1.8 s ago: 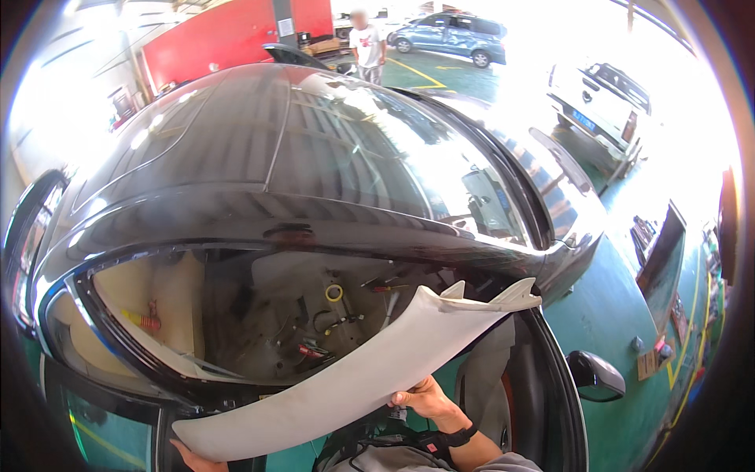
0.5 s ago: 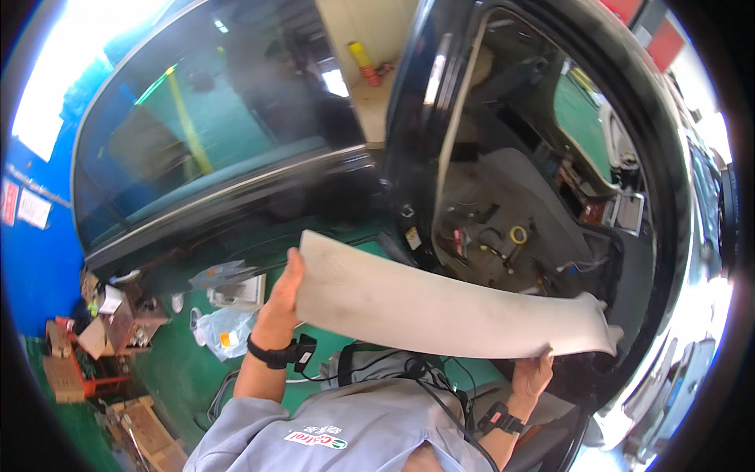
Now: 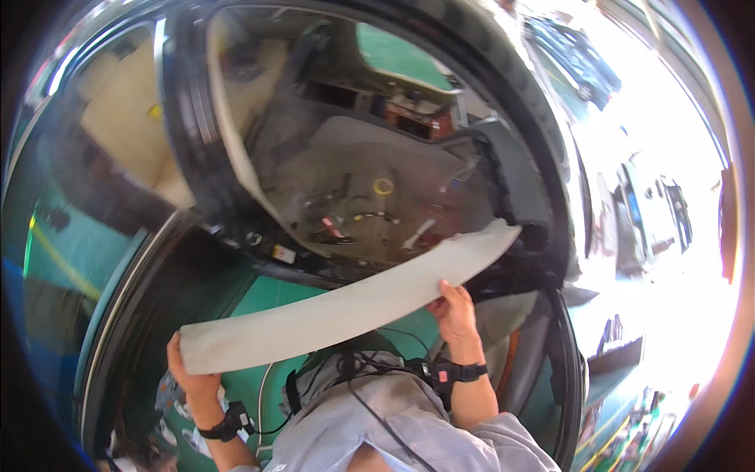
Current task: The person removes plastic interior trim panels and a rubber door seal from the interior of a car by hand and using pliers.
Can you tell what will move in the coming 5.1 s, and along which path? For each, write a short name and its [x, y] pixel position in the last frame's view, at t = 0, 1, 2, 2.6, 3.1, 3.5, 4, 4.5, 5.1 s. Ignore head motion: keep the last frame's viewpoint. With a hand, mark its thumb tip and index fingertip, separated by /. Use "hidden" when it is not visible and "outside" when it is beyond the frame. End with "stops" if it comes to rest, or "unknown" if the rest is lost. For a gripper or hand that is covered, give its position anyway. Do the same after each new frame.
beige A-pillar trim panel: [354, 309] [369, 296] [374, 296] [396, 255] [411, 219] [436, 199] [452, 187] [458, 185] [466, 171]
left hand: [214, 349]/[184, 330] [213, 312]/[224, 312] [246, 314]/[227, 284] [262, 266]/[250, 254] [281, 220]/[270, 219] [321, 178]/[305, 173] [352, 151]/[334, 145] [357, 142]/[333, 137] [373, 117]/[367, 110]
right hand: [442, 281]/[435, 277] [444, 282]/[439, 285] [439, 285]/[435, 293] [452, 232]/[445, 243] [482, 198]/[474, 215] [514, 194]/[502, 205] [526, 198]/[513, 209] [526, 200]/[515, 210] [529, 201]/[523, 204]

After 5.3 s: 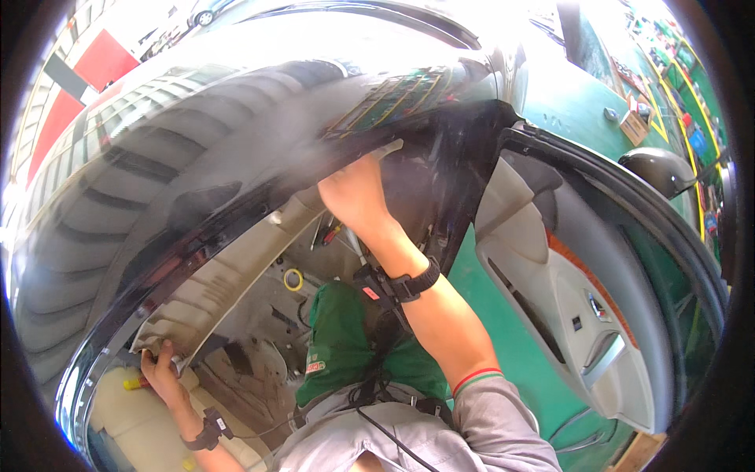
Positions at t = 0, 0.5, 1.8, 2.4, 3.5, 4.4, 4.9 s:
beige A-pillar trim panel: [242, 262] [241, 181] [139, 205] [158, 215] [176, 233] [163, 317] [158, 316]
left hand: [166, 342]/[160, 345] [135, 280]/[140, 286] [187, 278]/[208, 287] [180, 308]/[183, 260] [207, 294]/[182, 273] [220, 314]/[183, 297] [217, 312]/[175, 295]
right hand: [315, 162]/[326, 163] [279, 234]/[265, 217] [227, 208]/[211, 209] [234, 217]/[209, 217] [264, 223]/[246, 215] [185, 369]/[165, 378] [172, 359]/[154, 368]

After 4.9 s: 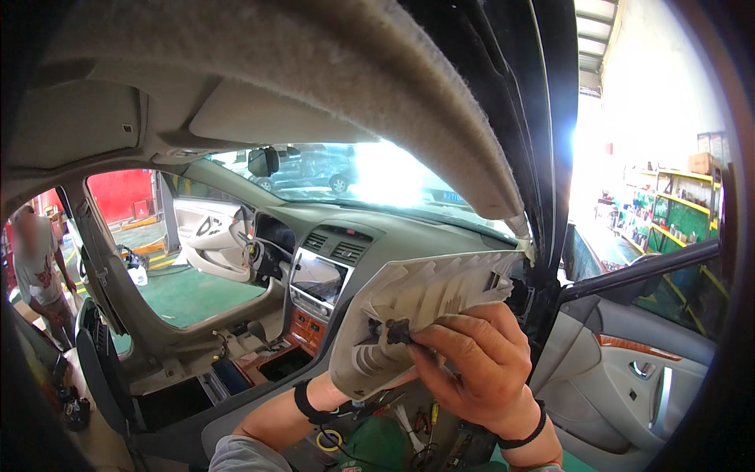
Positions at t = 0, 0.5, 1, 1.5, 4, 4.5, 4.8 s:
beige A-pillar trim panel: [419, 301] [412, 305] [409, 308] [410, 316] hidden hidden hidden
left hand: [437, 347]/[436, 297] [435, 351]/[432, 299] [428, 358]/[426, 305] [440, 357]/[436, 299] [267, 443]/[273, 440] [261, 444]/[273, 445] [263, 447]/[274, 446]

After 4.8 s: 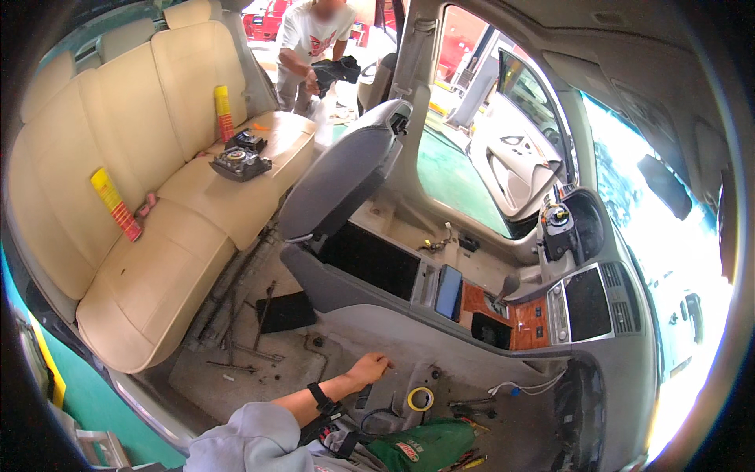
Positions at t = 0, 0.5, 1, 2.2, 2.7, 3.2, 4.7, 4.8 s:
left hand: [387, 358]/[393, 366] [382, 371]/[391, 369] [498, 346]/[505, 341] [461, 342]/[467, 333] [456, 340]/[463, 333] [452, 339]/[459, 331] [443, 334]/[451, 320] [443, 334]/[451, 320]

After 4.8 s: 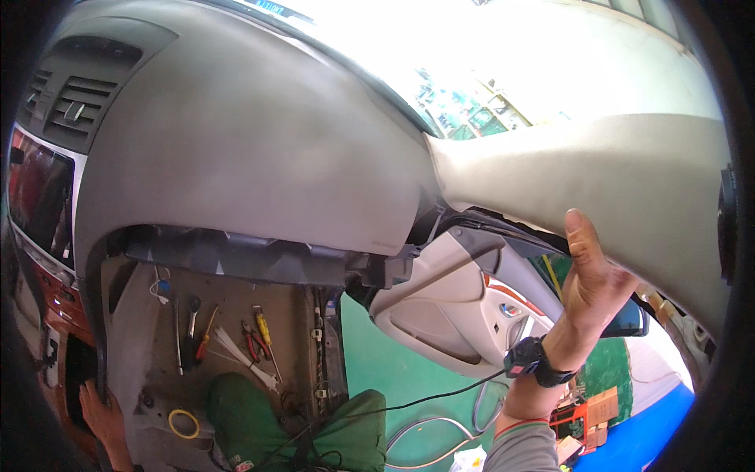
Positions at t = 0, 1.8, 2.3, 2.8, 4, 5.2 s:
beige A-pillar trim panel: [596, 183] hidden hidden [505, 193] [382, 174] [518, 214]
right hand: [570, 214]/[601, 202] [422, 317]/[453, 276] [443, 255]/[411, 237] [493, 203]/[462, 181] [488, 201]/[472, 174] [500, 212]/[489, 195]

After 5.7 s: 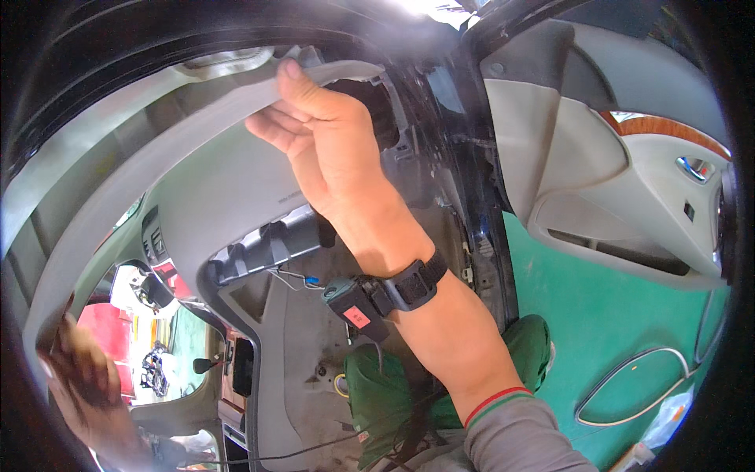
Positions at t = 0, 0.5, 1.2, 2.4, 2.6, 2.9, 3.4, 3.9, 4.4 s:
beige A-pillar trim panel: [130, 165] [100, 216] [41, 319] hidden hidden hidden hidden hidden hidden
right hand: [296, 62]/[266, 79] [322, 51]/[289, 78] [176, 182]/[251, 58] unknown

